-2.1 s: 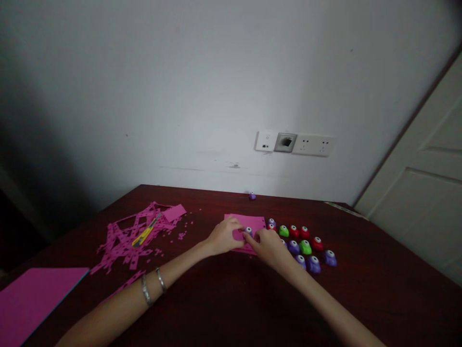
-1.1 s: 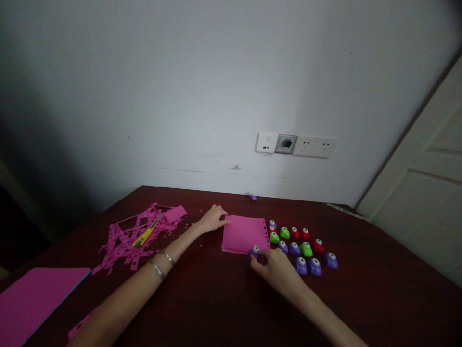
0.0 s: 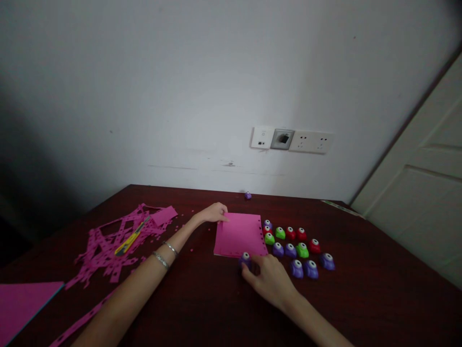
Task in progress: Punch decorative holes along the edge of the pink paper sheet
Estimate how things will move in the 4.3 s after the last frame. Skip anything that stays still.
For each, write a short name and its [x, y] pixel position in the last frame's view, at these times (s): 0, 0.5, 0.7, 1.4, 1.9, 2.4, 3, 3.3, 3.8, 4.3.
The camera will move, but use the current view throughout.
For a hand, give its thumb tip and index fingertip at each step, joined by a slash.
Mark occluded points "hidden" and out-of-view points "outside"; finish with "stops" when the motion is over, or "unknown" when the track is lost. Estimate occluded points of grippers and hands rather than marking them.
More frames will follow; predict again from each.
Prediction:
pink paper sheet with punched edges: [240, 234] [241, 226] stops
small purple craft punch: [245, 259] [248, 254] [249, 253] [252, 248] [253, 249] [252, 248] [253, 248] stops
left hand: [229, 221]/[225, 219] [226, 214]/[220, 216] stops
right hand: [246, 263]/[250, 274] [247, 260]/[252, 272] [248, 259]/[253, 272] [249, 253]/[257, 268] [249, 253]/[258, 268] [250, 253]/[258, 268] [251, 252]/[258, 267] [251, 252]/[259, 267] [252, 250]/[260, 265] [254, 250]/[262, 264]

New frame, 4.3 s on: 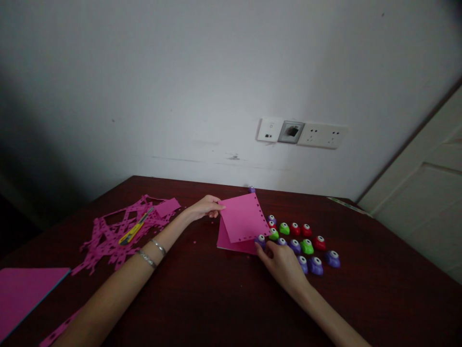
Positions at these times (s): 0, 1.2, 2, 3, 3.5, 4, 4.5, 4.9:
small purple craft punch: [261, 241] [262, 238] [250, 234] [238, 235] stops
left hand: [227, 208]/[222, 210] [229, 210]/[225, 211] [235, 206]/[231, 207] [234, 209]/[230, 209] [233, 210]/[230, 206] [232, 226]/[236, 224] [238, 248]/[239, 232] [235, 245]/[233, 233]
right hand: [258, 244]/[266, 259] [260, 242]/[267, 255] [249, 238]/[254, 248] [237, 238]/[243, 244] [249, 242]/[249, 232] [245, 243]/[242, 237] [246, 243]/[243, 239] [250, 244]/[244, 239]

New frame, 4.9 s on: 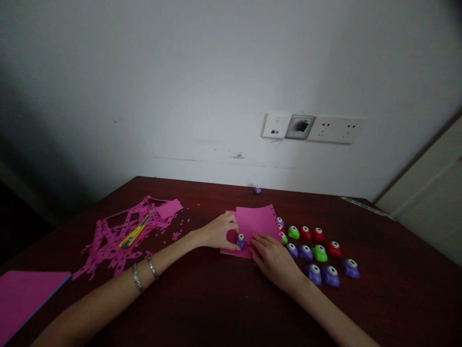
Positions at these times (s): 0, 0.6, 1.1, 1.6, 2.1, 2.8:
left hand: [239, 251]/[237, 238] [240, 253]/[238, 238] [241, 253]/[239, 239] [241, 255]/[238, 240] [234, 231]/[229, 229] [234, 229]/[224, 237]
right hand: [255, 250]/[249, 244] [255, 249]/[249, 246] [256, 251]/[247, 244] [256, 250]/[247, 243] [248, 234]/[256, 246] [241, 252]/[251, 253]

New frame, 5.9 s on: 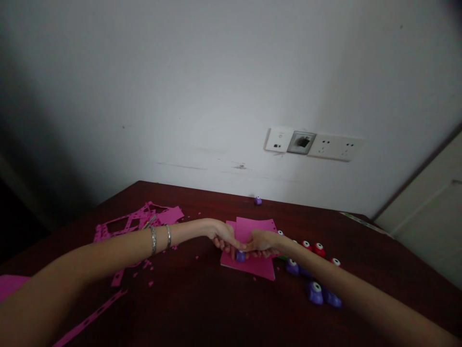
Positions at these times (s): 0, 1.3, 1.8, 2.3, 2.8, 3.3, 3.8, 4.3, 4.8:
pink paper sheet with punched edges: [255, 230] [256, 237] [257, 239] [257, 238] [257, 238] [255, 237] [249, 237] [248, 241] [247, 245]
small purple craft punch: [241, 254] [241, 254] [238, 264] [332, 238] [335, 249] stops
left hand: [248, 252]/[233, 255] [241, 243]/[242, 235] [241, 243]/[242, 236] [241, 243]/[242, 236] [240, 243]/[242, 235] [237, 242]/[243, 231] [236, 243]/[239, 236] [236, 251]/[240, 246] [253, 281]/[250, 257]
right hand: [235, 247]/[249, 259] [237, 259]/[248, 264] [237, 271]/[244, 276] [326, 240]/[332, 250] [331, 252]/[340, 261] [323, 238]/[329, 250] [260, 277]/[252, 256] [266, 270]/[257, 255] [266, 271]/[257, 258]

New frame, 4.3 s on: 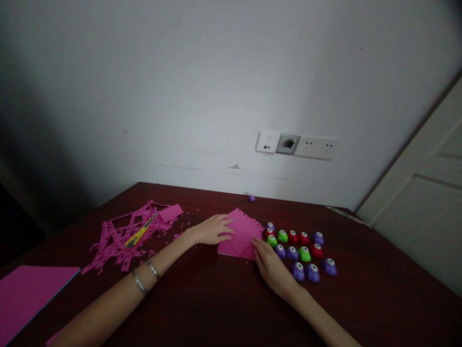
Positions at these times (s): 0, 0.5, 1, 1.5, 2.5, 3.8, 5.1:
pink paper sheet with punched edges: [241, 230] [241, 234] [240, 233] [242, 232] [244, 243] [244, 243] [241, 236]
small purple craft punch: [252, 198] [252, 198] [252, 198] [251, 196] [249, 222] [246, 236] [266, 253]
left hand: [231, 238]/[234, 235] [245, 262]/[243, 244] [244, 205]/[241, 199] [255, 200]/[252, 200] [249, 229]/[247, 222] [241, 245]/[243, 236] [231, 227]/[229, 215]
right hand: [256, 253]/[249, 242] [256, 254]/[249, 245] [256, 259]/[248, 255] [256, 260]/[247, 256] [273, 243]/[269, 241] [244, 242]/[248, 250] [265, 256]/[269, 267]

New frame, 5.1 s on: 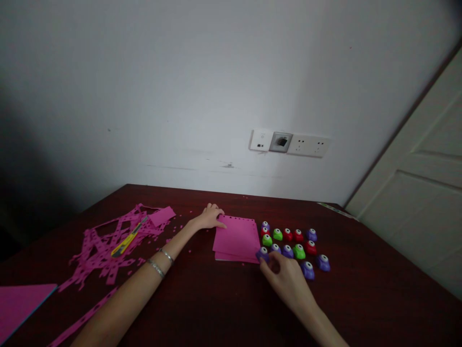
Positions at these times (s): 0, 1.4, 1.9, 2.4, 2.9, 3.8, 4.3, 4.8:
pink paper sheet with punched edges: [237, 237] [231, 228] [231, 230] [233, 232] stops
left hand: [226, 229]/[224, 216] [219, 211]/[217, 214] [218, 214]/[217, 216] stops

